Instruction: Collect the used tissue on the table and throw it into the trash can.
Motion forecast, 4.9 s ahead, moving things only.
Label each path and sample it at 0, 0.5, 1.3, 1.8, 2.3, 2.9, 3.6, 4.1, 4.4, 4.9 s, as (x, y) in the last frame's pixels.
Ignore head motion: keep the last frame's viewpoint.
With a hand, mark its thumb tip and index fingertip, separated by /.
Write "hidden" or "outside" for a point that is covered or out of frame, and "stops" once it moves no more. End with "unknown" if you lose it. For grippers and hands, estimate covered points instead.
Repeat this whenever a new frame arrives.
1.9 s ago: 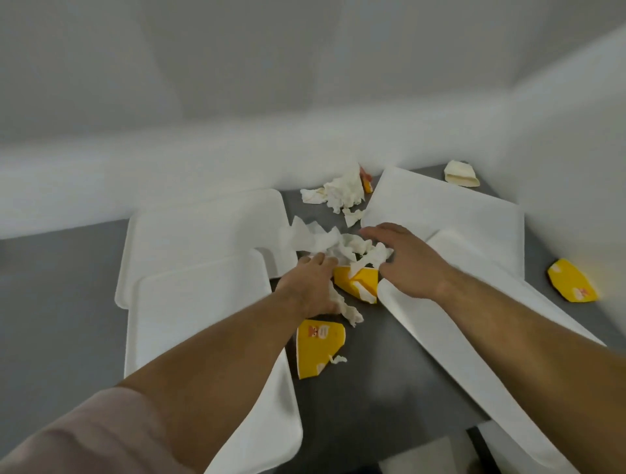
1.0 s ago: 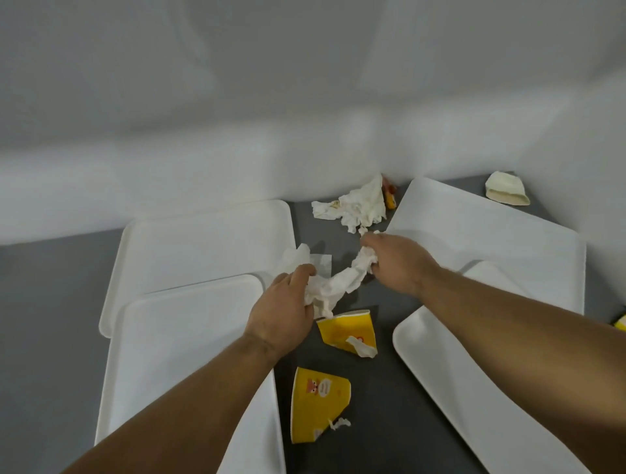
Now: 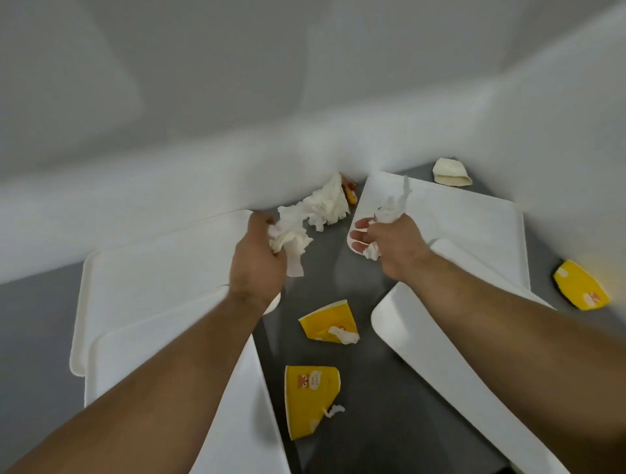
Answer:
crumpled white tissue: (290, 241) (377, 251) outside outside outside stops
small crumpled white tissue: (383, 223) (515, 298) outside outside outside hidden hidden hidden hidden hidden
crumpled white tissue clump: (326, 204) (326, 204) (326, 204) (326, 204) (326, 204) (326, 204) (326, 204) (326, 204) (333, 203) (317, 231)
left hand: (276, 240)/(276, 226) (390, 226)/(410, 236) outside outside outside outside (410, 323)/(417, 324) (317, 244)/(309, 225) (331, 233)/(330, 191) (316, 243)/(311, 237)
right hand: (362, 229)/(363, 221) (572, 246)/(512, 298) outside outside outside outside (604, 340)/(598, 341) (418, 257)/(412, 254) (397, 231)/(396, 228) (362, 193)/(362, 190)

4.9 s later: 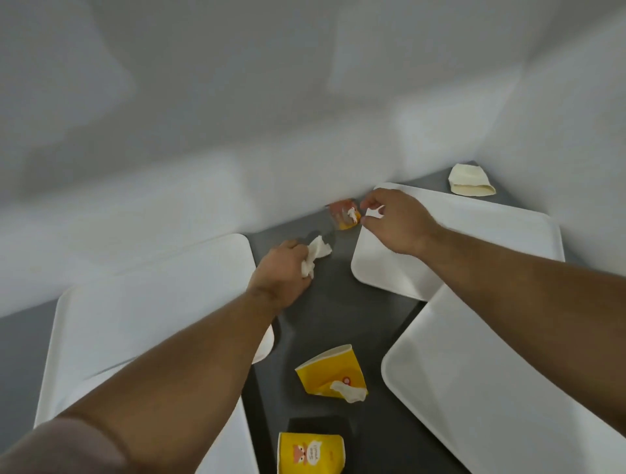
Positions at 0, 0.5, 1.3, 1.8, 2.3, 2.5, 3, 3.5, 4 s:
crumpled white tissue clump: (314, 254) (281, 283) (332, 290) (603, 401) outside outside outside outside outside
red-orange wrapper: (343, 214) (329, 218) (408, 290) outside outside outside outside outside outside
left hand: (311, 271)/(306, 264) (274, 283)/(285, 270) (353, 313)/(342, 297) outside outside outside outside outside outside
right hand: (362, 215)/(362, 209) (342, 232)/(327, 219) (430, 287)/(408, 276) outside outside outside outside outside outside

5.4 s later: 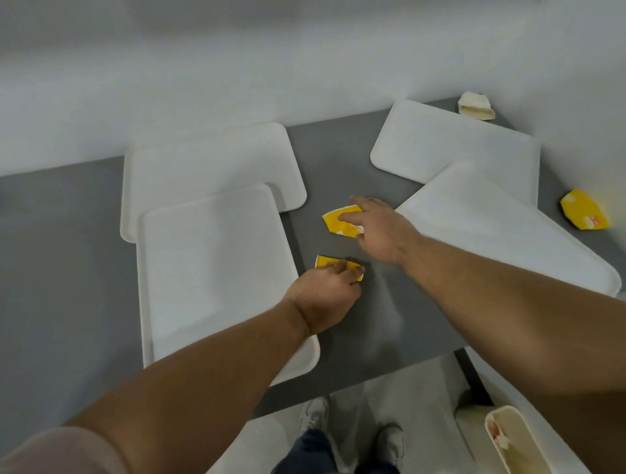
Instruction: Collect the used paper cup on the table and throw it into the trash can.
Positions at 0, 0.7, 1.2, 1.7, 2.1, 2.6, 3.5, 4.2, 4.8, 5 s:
flattened yellow paper cup: (339, 268) (399, 253) outside outside (591, 465) (546, 471) (546, 471) hidden hidden hidden
crushed yellow paper cup: (343, 221) (408, 217) outside outside outside outside outside hidden hidden hidden
flattened yellow paper cup: (584, 210) (584, 210) (584, 210) (584, 210) (584, 210) (584, 210) (584, 210) (584, 210) (567, 206) (567, 198)
left hand: (346, 291)/(348, 284) (392, 261)/(401, 263) outside outside (592, 465)/(579, 454) (543, 463)/(542, 459) outside (563, 209)/(567, 208) (505, 142)/(506, 131) (500, 130)/(501, 117)
right hand: (362, 235)/(340, 215) (424, 234)/(426, 192) outside outside outside outside outside outside (584, 214)/(585, 192) (600, 198)/(584, 184)

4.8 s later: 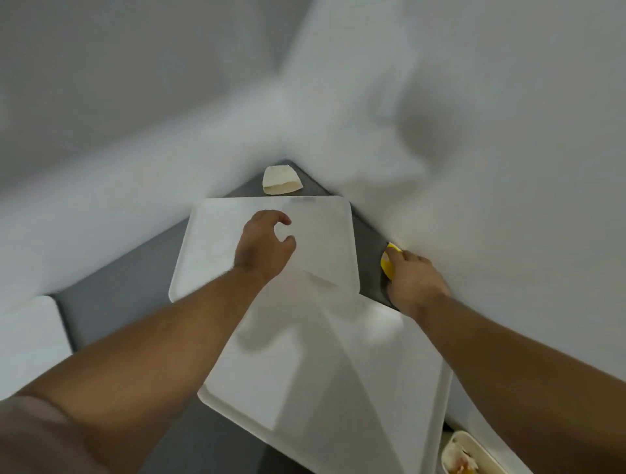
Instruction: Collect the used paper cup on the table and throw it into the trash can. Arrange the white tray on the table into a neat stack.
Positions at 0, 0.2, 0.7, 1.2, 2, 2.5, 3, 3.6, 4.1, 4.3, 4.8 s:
flattened yellow paper cup: (390, 260) (388, 251) (352, 240) (380, 253) outside outside outside outside hidden hidden hidden
flattened white paper cup: (281, 180) (281, 180) (287, 168) (356, 242) (549, 451) outside outside outside hidden hidden hidden
left hand: (291, 237)/(288, 224) (290, 217)/(288, 201) (302, 183)/(297, 172) (293, 172)/(299, 165) (553, 457)/(551, 440) outside outside outside outside outside outside
right hand: (396, 278)/(393, 250) (402, 259)/(389, 242) (363, 244)/(353, 227) (394, 239)/(391, 233) outside outside outside outside outside outside outside

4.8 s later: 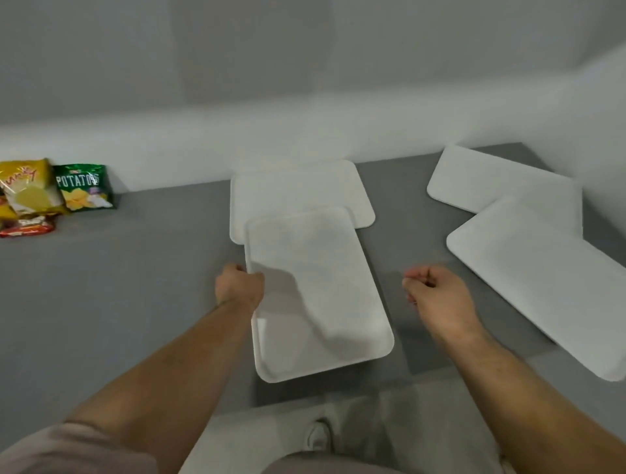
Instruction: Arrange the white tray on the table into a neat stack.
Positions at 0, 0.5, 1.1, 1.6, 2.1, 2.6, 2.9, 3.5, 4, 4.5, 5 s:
white rectangular tray: (316, 291) (309, 281) (361, 297) (370, 297) (376, 285) (371, 284) (359, 273) (359, 273) (359, 273) (359, 273) hidden
white rectangular tray: (298, 193) (298, 193) (298, 193) (298, 193) (298, 193) (298, 193) (298, 193) (300, 202) (301, 192) (362, 267) (367, 291)
left hand: (257, 276)/(249, 277) (250, 254)/(252, 252) (357, 224)/(360, 232) (359, 241)/(371, 241) (288, 291)/(293, 280) (287, 261)/(271, 247) (248, 207)/(225, 205) (234, 204)/(235, 209) (240, 172)/(246, 182) (283, 240)/(290, 243) (288, 273)/(282, 284)
right hand: (408, 283)/(406, 278) (417, 282)/(415, 274) (447, 317)/(444, 314) (461, 323)/(460, 309) (462, 312)/(460, 296) (439, 313)/(439, 283) (374, 292)/(382, 268) (363, 282)/(373, 262) (383, 228)/(393, 217) (445, 266)/(466, 266) (438, 293)/(468, 294)

